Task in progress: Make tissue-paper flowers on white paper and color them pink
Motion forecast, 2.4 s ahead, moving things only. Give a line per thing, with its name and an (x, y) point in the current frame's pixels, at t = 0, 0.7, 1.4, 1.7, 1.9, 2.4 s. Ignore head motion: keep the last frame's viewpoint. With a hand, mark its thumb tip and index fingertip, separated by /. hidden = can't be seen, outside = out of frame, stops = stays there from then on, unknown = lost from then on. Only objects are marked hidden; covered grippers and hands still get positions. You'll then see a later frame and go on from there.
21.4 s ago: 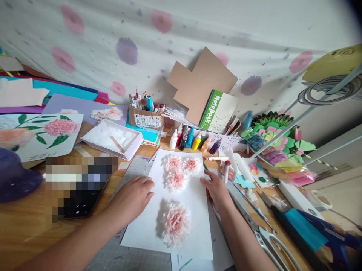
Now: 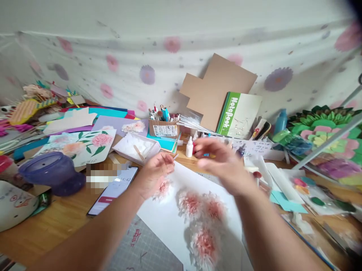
white paper sheet with pink tissue flowers: (192, 218) (192, 218) (192, 214) (194, 216) (194, 216) (191, 233)
left hand: (173, 164)/(169, 159) (163, 160)/(159, 152) (150, 187)/(155, 185) (147, 190)/(155, 188) (147, 187)/(154, 187) (149, 192)/(144, 200)
right hand: (190, 161)/(191, 148) (141, 170)/(145, 165) (249, 231)/(245, 222) (243, 217)/(244, 205) (241, 213)/(242, 203) (236, 204)/(233, 195)

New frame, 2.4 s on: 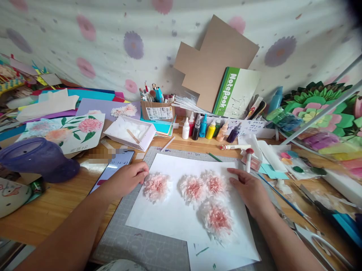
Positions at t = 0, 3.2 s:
white paper sheet with pink tissue flowers: (189, 203) (173, 191)
right hand: (230, 176)/(227, 169) outside

